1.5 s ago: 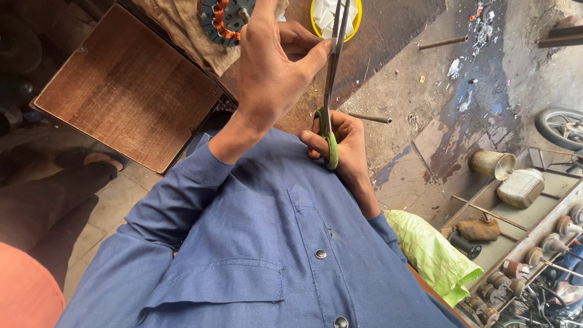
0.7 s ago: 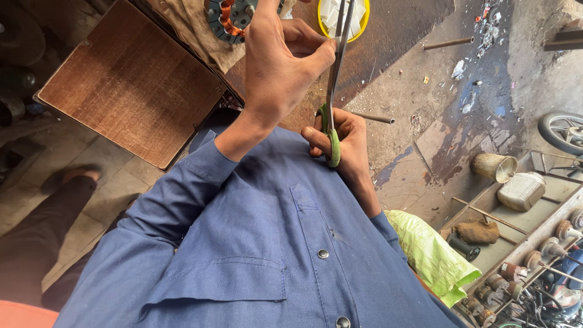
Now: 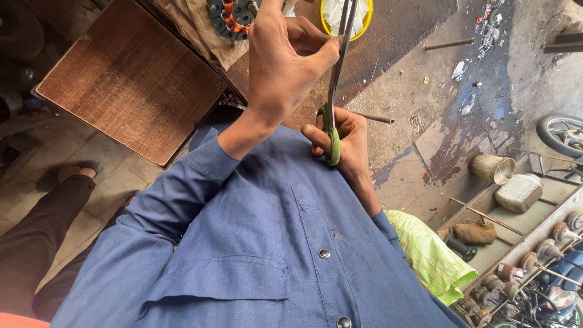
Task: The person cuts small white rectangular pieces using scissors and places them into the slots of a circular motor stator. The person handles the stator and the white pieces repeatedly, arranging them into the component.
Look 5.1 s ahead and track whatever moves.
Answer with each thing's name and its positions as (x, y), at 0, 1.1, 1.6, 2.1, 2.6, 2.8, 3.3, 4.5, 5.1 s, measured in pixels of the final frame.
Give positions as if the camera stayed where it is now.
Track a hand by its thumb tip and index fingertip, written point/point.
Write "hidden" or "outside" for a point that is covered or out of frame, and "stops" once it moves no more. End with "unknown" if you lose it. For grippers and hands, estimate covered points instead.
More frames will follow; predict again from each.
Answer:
green-handled scissors: (332, 86) (331, 87) (329, 86) (335, 88) (325, 88) (324, 87) (323, 85) (329, 84) (386, 36)
small white rectangular piece: (340, 40) (336, 39) (335, 37) (333, 35) (325, 32) (323, 31) (323, 30) (323, 31) (328, 40)
left hand: (336, 35)/(316, 11) (332, 35)/(311, 33) (331, 35)/(310, 33) (329, 33)/(328, 25) (319, 25)/(317, 21) (317, 24)/(315, 18) (316, 22)/(312, 19) (317, 24)/(318, 17) (322, 41)/(314, 22)
right hand: (306, 128)/(316, 131) (306, 129)/(318, 136) (304, 128)/(319, 135) (310, 128)/(319, 132) (304, 132)/(315, 135) (302, 130)/(313, 135) (301, 127)/(312, 133) (306, 122)/(313, 125) (339, 53)/(349, 42)

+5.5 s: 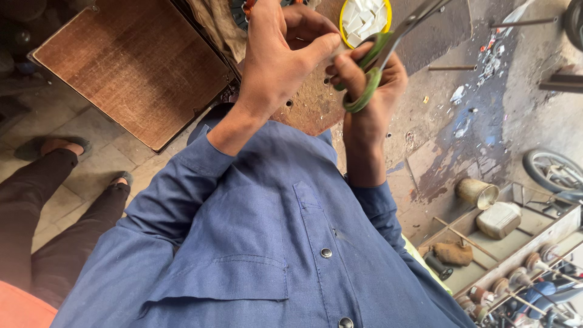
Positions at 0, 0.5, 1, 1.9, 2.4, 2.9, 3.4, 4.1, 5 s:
green-handled scissors: (392, 44) (388, 37) (325, 84) (328, 87) (327, 88) (329, 87) (351, 82) (441, 2) outside
small white rectangular piece: (337, 50) (337, 36) (323, 27) (331, 25) (333, 27) (334, 31) (337, 27) (284, 52) (210, 84)
metal bearing puller: hidden hidden hidden hidden hidden hidden hidden (353, 102) (319, 111)
left hand: (335, 35)/(329, 29) (330, 30)/(316, 5) (320, 19)/(313, 6) (328, 18)/(321, 11) (329, 19)/(321, 13) (331, 24)/(326, 16) (326, 20)/(329, 5) (279, 46)/(272, 20) (206, 81)/(208, 69)
right hand: (342, 60)/(350, 56) (341, 52)/(346, 51) (305, 132)/(316, 131) (302, 129)/(314, 127) (301, 129)/(317, 132) (300, 129)/(317, 133) (319, 119)/(329, 115) (415, 35)/(444, 25) (328, 131)/(328, 87)

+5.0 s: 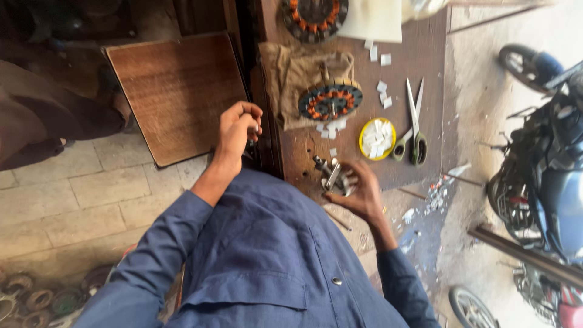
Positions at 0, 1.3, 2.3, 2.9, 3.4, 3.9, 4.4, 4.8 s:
small white rectangular piece: (256, 128) (276, 93) (331, 122) (336, 127) (337, 129) (346, 131) (353, 120) (345, 101)
metal bearing puller: (334, 175) outside outside outside outside outside outside hidden
left hand: (254, 124)/(260, 117) (274, 90)/(267, 76) (329, 120)/(325, 83) (334, 128)/(329, 82) (334, 126)/(327, 89) (343, 126)/(327, 101) (344, 108)/(350, 75) (341, 114)/(338, 92)
right hand: (329, 195)/(338, 162) (315, 72)/(310, 47) (331, 130)/(343, 128) (337, 133)/(353, 141) (341, 134)/(357, 142) (346, 137)/(362, 142) (354, 122)/(358, 117) (347, 108)/(352, 101)

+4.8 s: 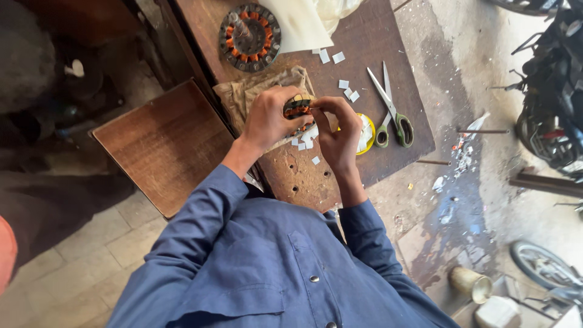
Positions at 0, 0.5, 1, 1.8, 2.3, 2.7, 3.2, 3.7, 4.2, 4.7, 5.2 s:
small white rectangular piece: (311, 107) (303, 113) (305, 114) (304, 112) (310, 114) (308, 111) (302, 113) (302, 112) (302, 115) (301, 109) (304, 105)
left hand: (312, 120)/(303, 100) (306, 121)/(295, 99) (306, 120)/(295, 101) (306, 120)/(294, 102) (305, 117)/(294, 103) (308, 119)/(293, 102) (306, 114)/(294, 105) (307, 121)/(293, 106) (306, 117)/(294, 107) (293, 117)/(285, 101) (290, 116)/(289, 105)
right hand: (314, 113)/(317, 105) (311, 113)/(322, 111) (312, 114)/(318, 116) (313, 113)/(322, 115) (313, 117)/(316, 108) (313, 116)/(312, 111) (309, 119)/(305, 118) (309, 113)/(307, 111) (307, 114)/(306, 115) (309, 113)/(307, 109) (306, 108)/(307, 102)

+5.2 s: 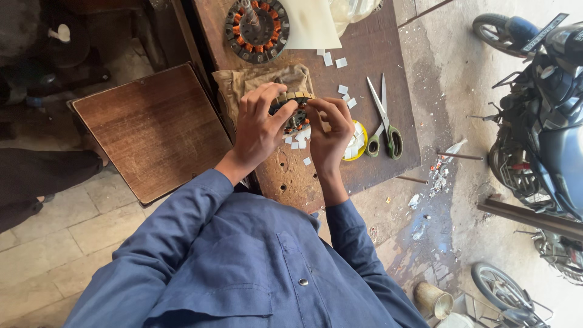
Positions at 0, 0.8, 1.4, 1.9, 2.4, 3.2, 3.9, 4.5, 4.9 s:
round motor stator with copper coils: (294, 113) (297, 113) (297, 112) (296, 110) (298, 110) (297, 112) (297, 113) (287, 117) (284, 119)
left hand: (291, 113)/(293, 102) (291, 109)/(290, 102) (287, 113)/(292, 107) (288, 111)/(291, 102) (290, 112)/(300, 105) (291, 110)/(295, 104) (291, 116)/(293, 107) (302, 118)/(294, 86) (299, 120)/(293, 93)
right hand: (308, 107)/(310, 101) (312, 107)/(315, 102) (311, 108)/(314, 100) (312, 106)/(314, 99) (314, 105)/(316, 100) (312, 106)/(315, 101) (312, 109)/(314, 104) (299, 112)/(298, 107) (300, 117)/(297, 110)

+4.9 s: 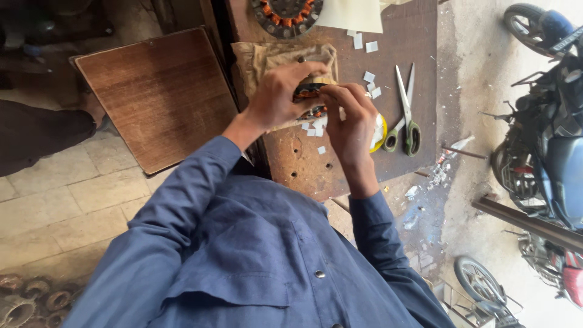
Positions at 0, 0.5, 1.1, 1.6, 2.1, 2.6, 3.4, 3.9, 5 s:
round motor stator with copper coils: (309, 98) (306, 91) (283, 87) (289, 86) (291, 86) stops
left hand: (324, 101)/(323, 71) (301, 88)/(309, 70) (288, 77)/(291, 62) (297, 83)/(298, 64) (295, 81)/(298, 65) (297, 81)/(299, 66) (297, 83)/(299, 68) (302, 87)/(303, 66) (300, 85)/(302, 63)
right hand: (328, 98)/(327, 91) (327, 75)/(322, 67) (300, 75)/(298, 69) (306, 82)/(303, 75) (309, 80)/(305, 74) (311, 81)/(305, 74) (309, 83)/(302, 77) (311, 84)/(307, 79) (314, 84)/(309, 78)

